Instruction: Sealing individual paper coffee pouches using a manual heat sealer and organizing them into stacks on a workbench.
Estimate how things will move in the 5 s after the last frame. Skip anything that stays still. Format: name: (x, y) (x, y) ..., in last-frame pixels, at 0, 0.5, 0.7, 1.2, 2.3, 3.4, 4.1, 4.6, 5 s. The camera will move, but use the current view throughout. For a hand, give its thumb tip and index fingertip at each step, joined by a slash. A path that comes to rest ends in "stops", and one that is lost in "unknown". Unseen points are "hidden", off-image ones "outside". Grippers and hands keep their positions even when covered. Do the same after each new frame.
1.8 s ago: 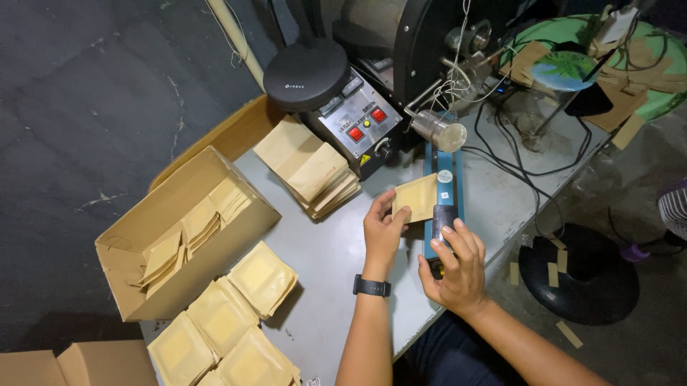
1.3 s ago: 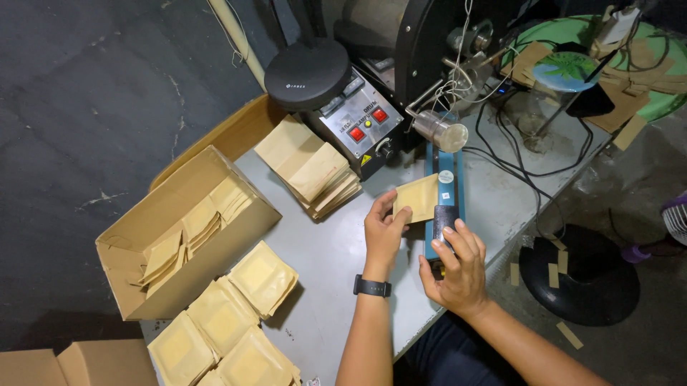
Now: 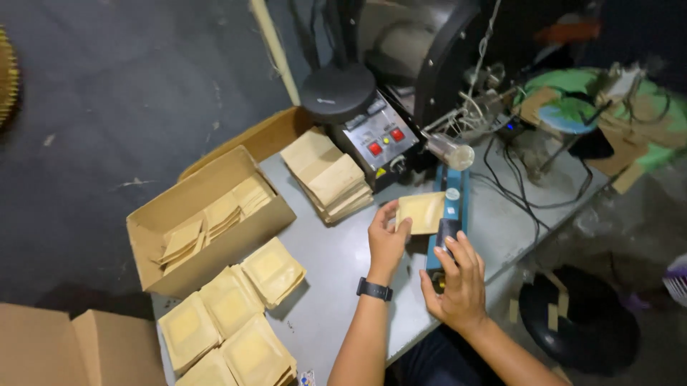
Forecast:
tan paper coffee pouch: (421, 212) (393, 236) (371, 282) (371, 329) (371, 337) (350, 295) (324, 259) (328, 268) (335, 270)
left hand: (407, 218)/(400, 203) (382, 255)/(370, 244) (364, 304)/(352, 290) (371, 352)/(363, 346) (343, 306)/(347, 334) (339, 315)/(308, 306) (338, 315)/(316, 306) stops
right hand: (424, 271)/(438, 250) (430, 269)/(445, 238) (411, 288)/(423, 266) (380, 299)/(379, 306) (371, 300)/(391, 322) (362, 296)/(369, 267) (332, 280)/(325, 262) (329, 276)/(336, 248) (336, 262)/(341, 250)

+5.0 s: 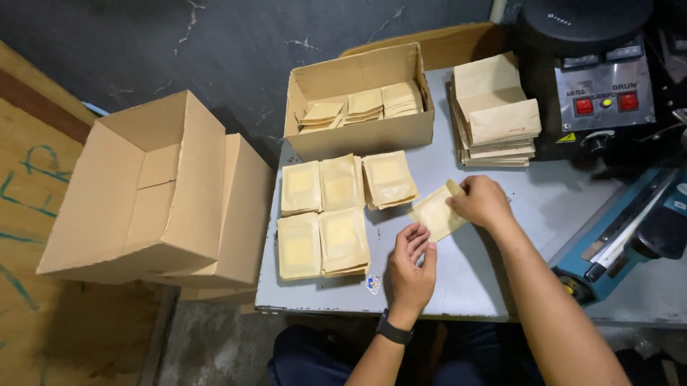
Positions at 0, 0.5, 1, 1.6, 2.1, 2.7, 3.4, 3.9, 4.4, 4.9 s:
tan paper coffee pouch: (441, 210) (462, 207) (438, 185) (433, 171) stops
tan paper coffee pouch: hidden hidden hidden hidden hidden (343, 82) (351, 94) (355, 92) (361, 61) (371, 78)
left hand: (432, 244)/(417, 226) (434, 247)/(421, 230) (437, 247)/(427, 231) (439, 245)/(437, 237) (441, 248)/(442, 243) (432, 248)/(434, 240) unknown
right hand: (450, 203)/(460, 194) (456, 225)/(446, 222) (438, 204)/(429, 206) (431, 198)/(428, 196) (429, 202)/(429, 205) (399, 150)/(401, 153) (362, 109)/(365, 111) (363, 107)/(366, 106) (375, 52)/(385, 59) (383, 76)/(393, 78)

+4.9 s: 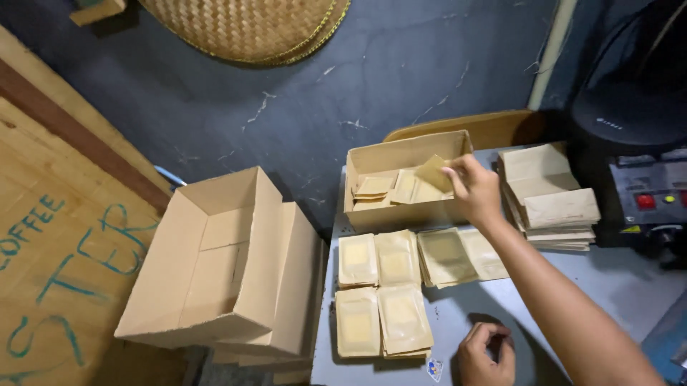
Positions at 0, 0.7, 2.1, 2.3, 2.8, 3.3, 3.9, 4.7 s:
tan paper coffee pouch: (436, 174) (550, 364) outside stops
left hand: (504, 339)/(510, 334) (522, 348)/(512, 338) (660, 300)/(649, 288) (658, 301)/(645, 288) (653, 296)/(642, 285) (664, 298)/(652, 285) (660, 294)/(650, 283) (652, 298)/(646, 285)
right hand: (444, 170)/(453, 171) (571, 374)/(567, 378) outside outside outside outside outside (661, 370)/outside

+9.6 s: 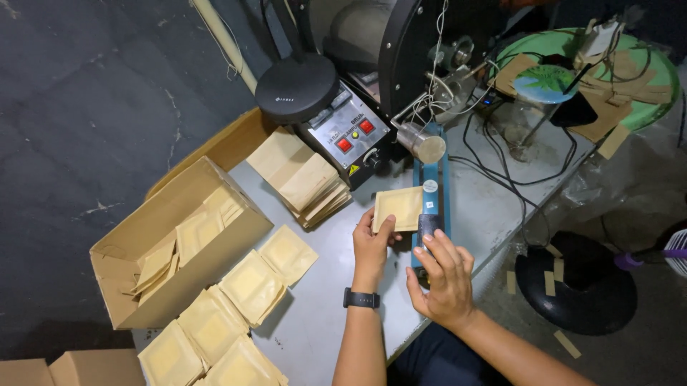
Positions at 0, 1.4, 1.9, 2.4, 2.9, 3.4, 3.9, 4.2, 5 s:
left hand: (392, 217)/(385, 206) (379, 224)/(373, 223) (404, 230)/(398, 213) (387, 214)/(384, 205) (392, 215)/(387, 203) (389, 213)/(383, 200) stops
right hand: (410, 266)/(417, 250) (404, 254)/(416, 231) (406, 260)/(416, 239) (407, 263)/(417, 241) (407, 266)/(416, 244) stops

